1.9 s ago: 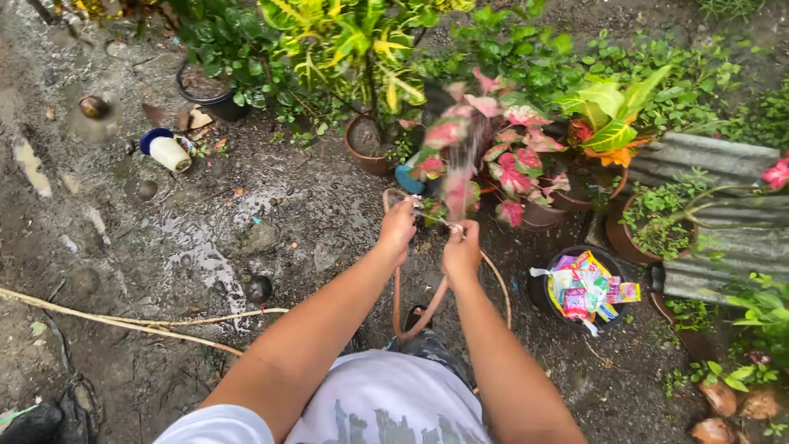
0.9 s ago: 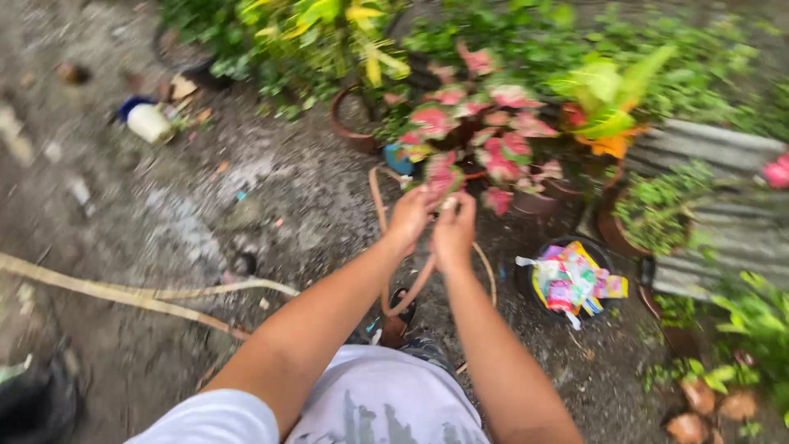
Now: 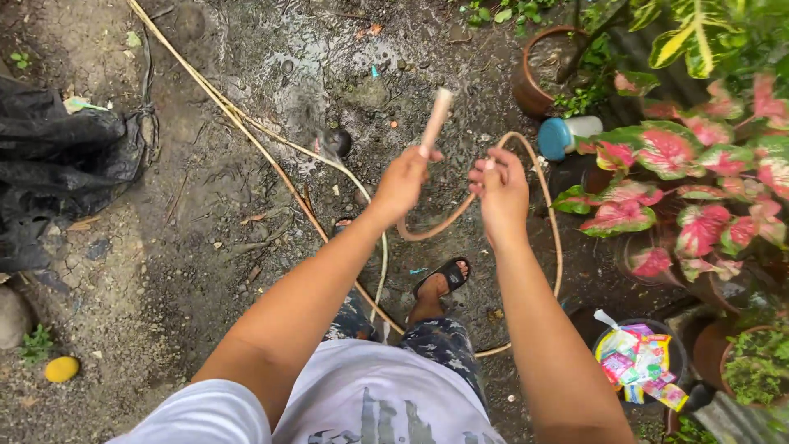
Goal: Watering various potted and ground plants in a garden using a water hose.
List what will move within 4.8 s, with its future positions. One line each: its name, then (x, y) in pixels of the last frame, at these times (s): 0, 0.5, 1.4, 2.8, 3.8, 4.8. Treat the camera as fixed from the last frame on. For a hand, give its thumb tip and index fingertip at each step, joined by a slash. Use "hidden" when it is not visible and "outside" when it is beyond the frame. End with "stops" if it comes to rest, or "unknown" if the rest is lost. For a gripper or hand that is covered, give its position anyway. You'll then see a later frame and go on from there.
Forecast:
orange garden hose: (462, 210) (471, 148) (484, 137) (628, 173) stops
pale green garden hose: (357, 185) (357, 185) (383, 178) outside outside outside
left hand: (423, 153)/(437, 159) (320, 20)/(342, 35) (316, 41)/(303, 6) outside outside outside
right hand: (490, 163)/(493, 149) (415, 226)/(414, 226) (362, 188)/(357, 176) outside outside outside

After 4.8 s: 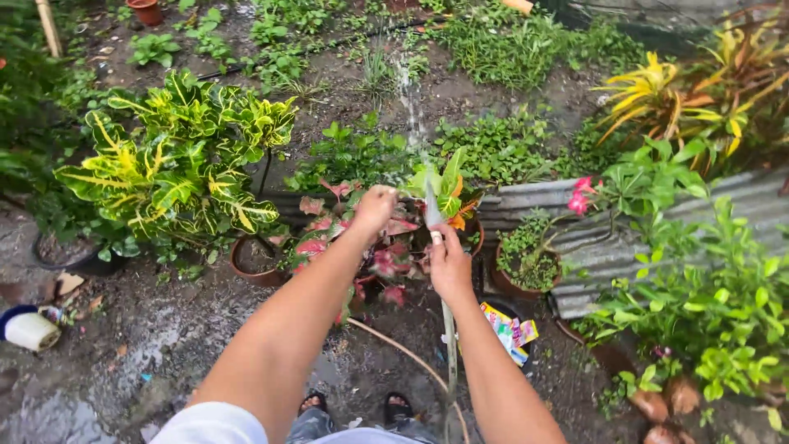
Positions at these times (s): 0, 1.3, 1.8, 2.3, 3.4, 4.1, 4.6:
pale green garden hose: (450, 339) (447, 353) (452, 348) (434, 359) (375, 379) (376, 396) (378, 396)
left hand: (394, 191)/(398, 196) (244, 303)/(242, 286) (233, 300)/(230, 284) (239, 301)/(236, 282) (201, 316)/(193, 298) (205, 309)/(200, 296) (210, 312)/(202, 297)
right hand: (436, 240)/(432, 230) (396, 250)/(395, 241) (408, 256)/(408, 246) (375, 275)/(371, 267) (308, 317)/(303, 306) (290, 326)/(285, 316) (285, 326)/(280, 319)

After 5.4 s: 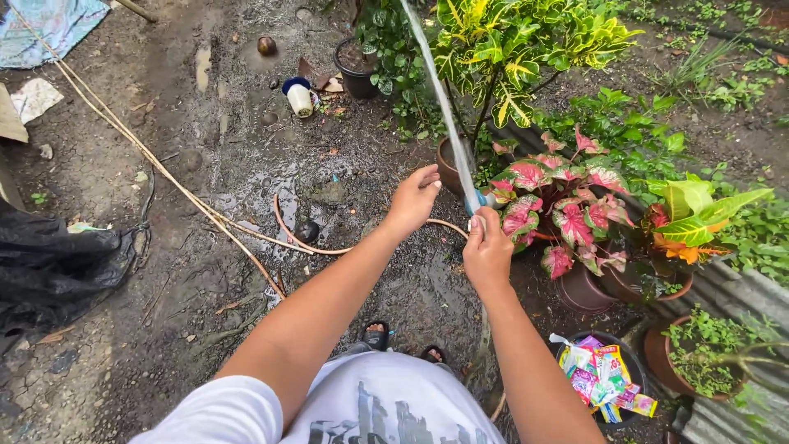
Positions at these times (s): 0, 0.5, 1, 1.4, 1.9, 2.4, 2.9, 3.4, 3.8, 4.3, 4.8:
pale green garden hose: (483, 339) (487, 338) (485, 338) (481, 343) (467, 241) (488, 332) (467, 240) (459, 246) (458, 247) (450, 253) (461, 256)
left hand: (438, 184)/(436, 167) (439, 186)/(438, 167) (449, 184)/(448, 166) (450, 185)/(452, 169) (451, 185)/(450, 171) (438, 189)/(433, 169) (435, 198)/(433, 185) (432, 198)/(428, 184) (435, 194)/(432, 175) (432, 190)/(425, 176) (441, 197)/(442, 183)
right hand: (476, 219)/(481, 210) (485, 223)/(489, 216) (481, 230)/(484, 223) (470, 233)/(473, 226) (464, 238)/(466, 232) (492, 228)/(483, 247) (465, 235)/(461, 251) (455, 238)/(454, 253) (452, 241)/(452, 259) (445, 248)/(447, 268) (455, 250)/(455, 267)

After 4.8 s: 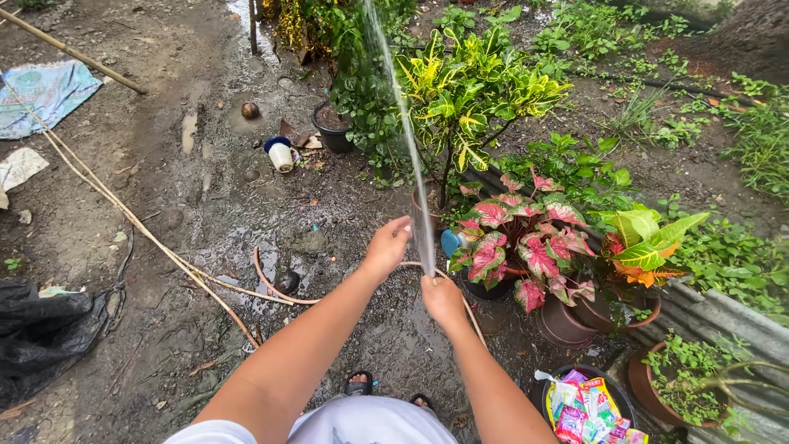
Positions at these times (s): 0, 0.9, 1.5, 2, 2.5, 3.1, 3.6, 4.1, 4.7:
pale green garden hose: (433, 282) (471, 364) (460, 355) (467, 354) (509, 385) outside outside outside outside
left hand: (407, 228)/(408, 216) (427, 237)/(428, 231) (464, 259)/(466, 253) (501, 270)/(507, 267) (543, 276)/(551, 271) (594, 352)/(599, 349) (644, 418)/(652, 409) outside outside
right hand: (426, 277)/(428, 294) (455, 274)/(453, 290) (469, 265)/(467, 280) (505, 280)/(510, 275) (575, 310)/(580, 310) outside outside outside outside

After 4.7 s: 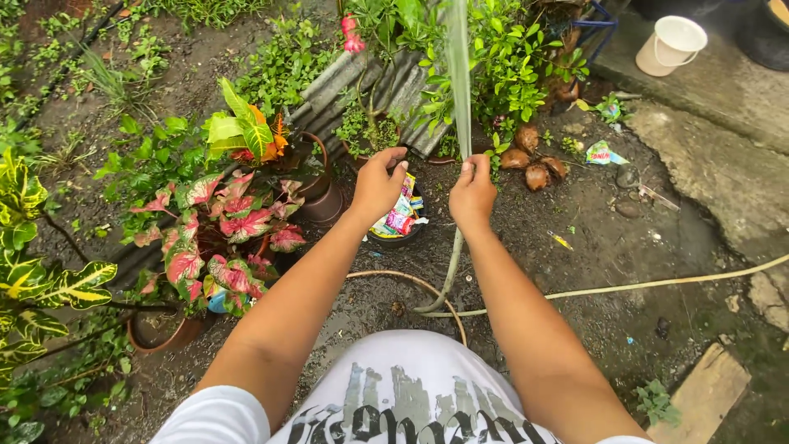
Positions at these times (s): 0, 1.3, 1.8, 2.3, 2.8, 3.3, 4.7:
pale green garden hose: (455, 259) (443, 256) (424, 269) (416, 278) (433, 273) (452, 277) (473, 278)
left hand: (405, 164)/(404, 149) (402, 161)/(403, 150) (354, 149)/(348, 135) (334, 139)/(295, 125) (379, 150)/(364, 133) (410, 164)/(410, 157) (428, 181)/(429, 176)
right hand: (467, 162)/(469, 163) (442, 157)/(445, 157) (378, 182)/(380, 180) (363, 192)/(365, 189) (428, 182)/(431, 180) (469, 197)/(471, 198) (509, 206)/(509, 210)

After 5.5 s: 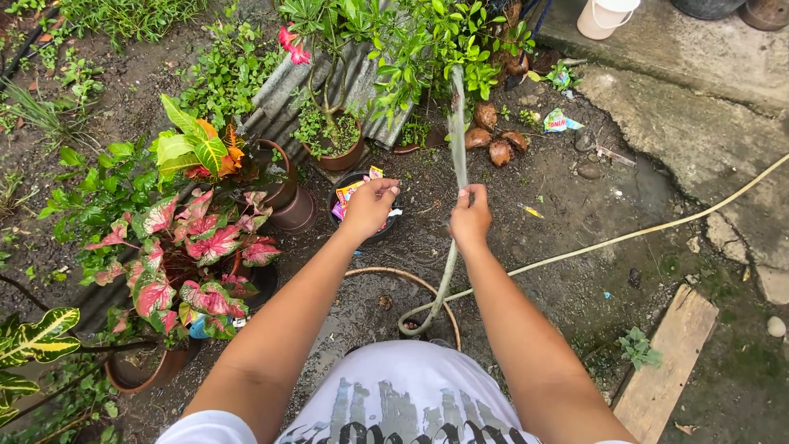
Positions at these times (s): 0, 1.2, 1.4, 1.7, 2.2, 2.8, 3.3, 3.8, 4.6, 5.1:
pale green garden hose: (449, 271) (462, 258) (463, 257) (465, 260) (472, 259) (526, 187) (588, 162) (530, 199) (452, 187) (428, 195)
left hand: (396, 191)/(398, 185) (387, 194)/(392, 186) (388, 187)/(394, 179) (400, 173)/(402, 162) (416, 173)/(420, 161) (534, 214)/(521, 224) (604, 168)/(589, 181) (539, 215)/(532, 216) (466, 190)/(461, 201) (448, 132)/(447, 133)
right hand: (462, 190)/(462, 193) (496, 162)/(498, 163) (498, 163)/(499, 165) (500, 165)/(502, 168) (509, 155)/(511, 155) (567, 55)/(566, 60) outside/(654, 0) (553, 86)/(556, 90) (461, 110)/(457, 127) (441, 59)/(434, 64)

